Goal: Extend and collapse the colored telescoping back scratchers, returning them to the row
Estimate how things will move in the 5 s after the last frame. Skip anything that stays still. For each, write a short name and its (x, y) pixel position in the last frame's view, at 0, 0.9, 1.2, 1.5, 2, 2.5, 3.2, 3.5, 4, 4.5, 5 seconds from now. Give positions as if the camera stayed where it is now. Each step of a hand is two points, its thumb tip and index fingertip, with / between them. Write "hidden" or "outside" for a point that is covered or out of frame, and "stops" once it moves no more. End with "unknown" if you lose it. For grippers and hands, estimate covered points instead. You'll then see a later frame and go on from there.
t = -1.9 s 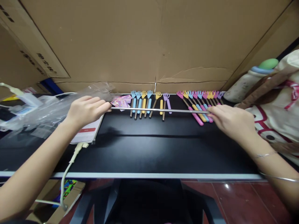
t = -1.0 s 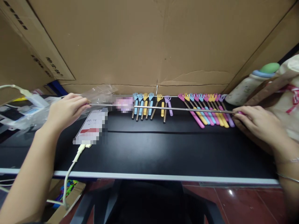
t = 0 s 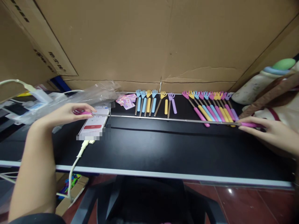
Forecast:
pink telescoping back scratcher: (168, 119) (166, 117) (169, 121) (167, 122) (167, 122) (166, 126) (166, 113) (165, 112) (164, 112) (166, 114) (169, 116)
left hand: (95, 115)/(93, 113) (110, 112)/(113, 112) (129, 117)/(131, 118) (144, 119)/(144, 121) (139, 119)/(133, 119) (151, 124)/(146, 126) (121, 110)/(115, 112) (101, 105)/(93, 109) (98, 105)/(93, 109) (99, 106)/(95, 109) (106, 111)/(104, 113)
right hand: (237, 128)/(238, 125) (221, 126)/(217, 124) (206, 127)/(205, 125) (190, 126)/(189, 126) (196, 126)/(198, 125) (180, 125)/(184, 128) (213, 120)/(215, 119) (230, 118)/(230, 117) (229, 116)/(228, 114) (231, 119)/(231, 118) (230, 120)/(229, 118)

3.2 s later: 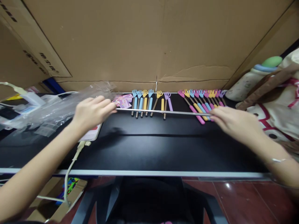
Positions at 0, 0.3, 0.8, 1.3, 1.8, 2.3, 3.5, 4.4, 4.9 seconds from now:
pink telescoping back scratcher: (163, 111) (162, 110) (160, 111) (163, 113) (165, 114) (163, 114) (158, 113) (165, 123) (166, 120)
left hand: (117, 110)/(111, 113) (96, 106)/(89, 110) (93, 105)/(88, 110) (94, 107)/(91, 110) (102, 112)/(100, 114) (101, 111)/(99, 115) (100, 112)/(98, 112) (151, 118)/(147, 122) (138, 117)/(132, 120)
right hand: (208, 117)/(210, 116) (224, 114)/(224, 114) (223, 113)/(223, 111) (225, 115)/(225, 114) (224, 117)/(224, 114) (222, 117)/(222, 114) (212, 115)/(210, 114) (176, 122)/(176, 124) (189, 121)/(194, 122)

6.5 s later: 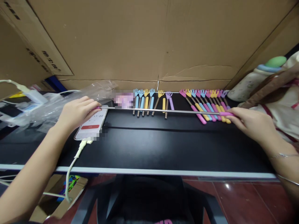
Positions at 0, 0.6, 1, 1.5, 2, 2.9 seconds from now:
pink telescoping back scratcher: (163, 111) (166, 117) (166, 119) (162, 122) (169, 120) (160, 128)
left hand: (100, 107)/(98, 108) (133, 116)/(128, 117) (142, 118)/(137, 117) (138, 122)/(135, 121) (147, 121)/(143, 120) (137, 131)/(139, 126)
right hand: (226, 118)/(225, 115) (200, 118)/(201, 118) (187, 122)/(186, 121) (196, 121)/(192, 123) (198, 120)/(193, 121) (187, 130)/(187, 129)

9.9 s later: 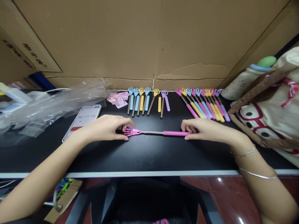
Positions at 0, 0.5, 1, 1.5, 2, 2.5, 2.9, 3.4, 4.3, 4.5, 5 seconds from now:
pink telescoping back scratcher: (158, 133) (158, 133) (158, 133) (158, 133) (158, 133) (158, 133) (158, 132) (170, 112) (183, 101) (182, 102) (178, 104)
left hand: (129, 137)/(131, 129) (128, 137)/(130, 129) (128, 136)/(130, 128) (128, 136)/(130, 128) (128, 137)/(129, 128) (127, 134)/(129, 125) (128, 135)/(131, 125) (126, 128)/(128, 122) (126, 126)/(129, 124) (126, 125)/(129, 123) (127, 127)/(129, 125)
right hand: (184, 138)/(187, 134) (183, 138)/(188, 134) (183, 137)/(187, 134) (183, 137)/(186, 134) (182, 137)/(187, 135) (181, 133)/(183, 132) (173, 134)/(172, 132) (186, 118)/(185, 116) (188, 106)/(193, 106) (187, 108)/(190, 105) (184, 111)/(183, 108)

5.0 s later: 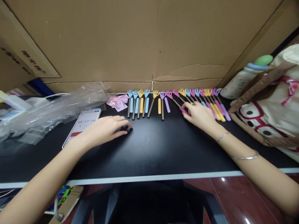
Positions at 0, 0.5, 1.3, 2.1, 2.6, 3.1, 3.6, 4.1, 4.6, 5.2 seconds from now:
purple back scratcher with bare metal shaft: (162, 106) (162, 106) (162, 106) (162, 106) (162, 106) (168, 108) (170, 108) (172, 114) (175, 131) (160, 134)
purple handle sleeve: (167, 106) (167, 106) (167, 106) (167, 106) (167, 106) (171, 107) (176, 116) (182, 125) (181, 133) (171, 133)
right hand: (184, 112)/(184, 109) (180, 112)/(179, 110) (180, 110)/(178, 106) (181, 111)/(180, 106) (169, 107)/(165, 102) (167, 109)/(168, 109) (169, 116)/(172, 117) (176, 126)/(174, 124) (188, 146)/(180, 144) (180, 138)/(168, 134)

